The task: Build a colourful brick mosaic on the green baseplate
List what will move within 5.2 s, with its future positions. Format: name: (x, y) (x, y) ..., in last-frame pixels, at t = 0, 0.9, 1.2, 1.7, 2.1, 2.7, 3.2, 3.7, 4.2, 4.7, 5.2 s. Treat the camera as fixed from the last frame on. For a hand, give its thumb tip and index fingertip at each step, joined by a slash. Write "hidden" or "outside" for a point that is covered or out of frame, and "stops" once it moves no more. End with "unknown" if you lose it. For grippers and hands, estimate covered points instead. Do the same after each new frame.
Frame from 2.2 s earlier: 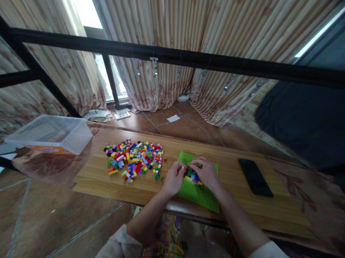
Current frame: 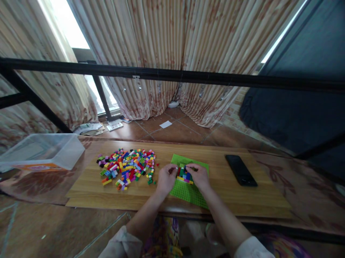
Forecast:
small pale green brick: hidden hidden hidden hidden hidden (182, 176) (189, 170) (183, 169) stops
left hand: (176, 169)/(178, 169) (178, 168)/(181, 170) (178, 169)/(181, 170) (178, 170)/(180, 171) (177, 171)/(180, 171) (182, 176)/(183, 172) (176, 173)/(176, 171) (172, 180)/(175, 174) stops
right hand: (187, 167)/(185, 167) (185, 168)/(182, 167) (185, 169)/(181, 168) (184, 171)/(180, 168) (184, 171)/(180, 168) (186, 176)/(181, 174) (190, 171)/(188, 170) (185, 168)/(185, 169) (184, 169)/(185, 169) (186, 166)/(186, 167) (184, 167)/(184, 167)

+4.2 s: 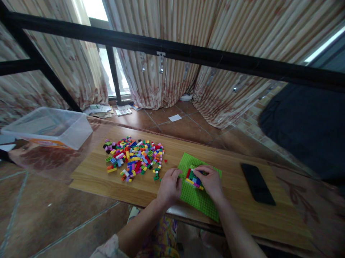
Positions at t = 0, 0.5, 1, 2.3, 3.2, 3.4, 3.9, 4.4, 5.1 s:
left hand: (180, 180)/(184, 175) (179, 180)/(184, 175) (179, 180)/(184, 175) (148, 182)/(150, 179) (172, 177)/(175, 176) (180, 177)/(185, 175) (185, 174)/(189, 164) (184, 173)/(189, 162) (186, 170)/(186, 163)
right hand: (194, 170)/(195, 171) (196, 168)/(196, 168) (194, 168)/(194, 167) (209, 182)/(205, 176) stops

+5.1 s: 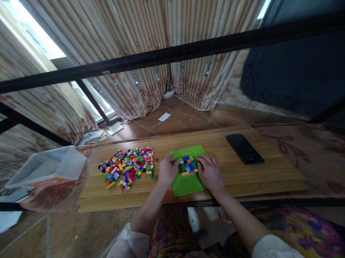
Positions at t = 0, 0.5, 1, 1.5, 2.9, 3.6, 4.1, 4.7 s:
long white brick: hidden hidden hidden hidden (119, 177) (152, 187) (159, 193) (164, 195)
small orange-yellow brick: hidden hidden hidden hidden hidden (154, 189) (160, 200) (161, 199)
left hand: (177, 162)/(175, 156) (178, 162)/(176, 159) (177, 163)/(174, 158) (138, 186)/(139, 181) (121, 179)/(121, 175) (151, 188)/(152, 184) (159, 200)/(162, 196) (168, 202)/(169, 197)
right hand: (199, 163)/(196, 161) (199, 163)/(196, 160) (200, 164)/(196, 161) (200, 166)/(197, 161) (200, 166)/(198, 161) (166, 182)/(163, 174) (160, 195)/(159, 193) (164, 197)/(161, 193)

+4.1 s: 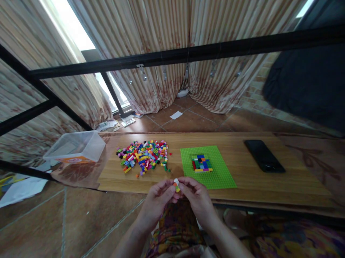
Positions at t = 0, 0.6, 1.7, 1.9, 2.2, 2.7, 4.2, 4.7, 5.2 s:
long white brick: (176, 182) (181, 185) hidden hidden (186, 188) (188, 195) (192, 191) (186, 188) (185, 167)
left hand: (178, 188)/(178, 186) (185, 191)/(185, 188) (182, 188)/(181, 195) (181, 189)/(180, 196) (167, 177)/(168, 183) (159, 165)/(158, 161) (190, 199)/(197, 189) (186, 192)/(188, 186) (186, 172)/(187, 165)
right hand: (178, 184)/(176, 182) (181, 186)/(178, 183) (180, 186)/(178, 186) (181, 187)/(179, 187) (187, 183)/(185, 185) (188, 189)/(186, 189) (191, 191)/(188, 186) (202, 187)/(199, 181) (201, 199)/(199, 187)

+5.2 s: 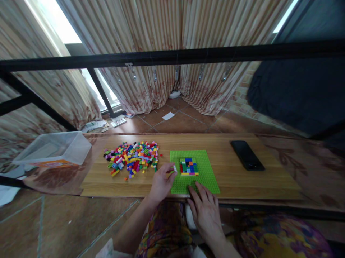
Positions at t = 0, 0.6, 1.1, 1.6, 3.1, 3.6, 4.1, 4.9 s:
left hand: (176, 174)/(177, 166) (181, 171)/(182, 161) (179, 167)/(180, 160) (179, 166)/(178, 159) (136, 183)/(137, 178) (144, 176)/(143, 173) (155, 175)/(158, 171) (154, 174)/(157, 170)
right hand: (191, 200)/(189, 188) (208, 172)/(205, 169) (206, 174)/(203, 171) stops

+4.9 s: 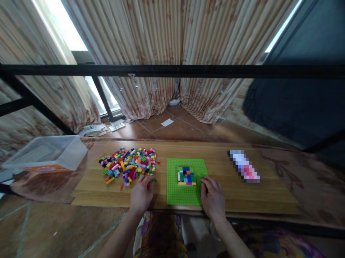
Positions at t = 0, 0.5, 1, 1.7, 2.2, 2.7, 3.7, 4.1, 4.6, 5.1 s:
small dark green brick: (153, 179) (153, 178) hidden hidden hidden hidden hidden hidden hidden (174, 181)
left hand: (151, 182)/(154, 179) (151, 179)/(153, 175) (151, 176)/(153, 175) (165, 181)/(164, 180) (167, 182)/(166, 181) (168, 183)/(166, 182) (169, 184)/(169, 182) (170, 184)/(169, 182) (170, 184)/(170, 182) (174, 184)/(174, 183)

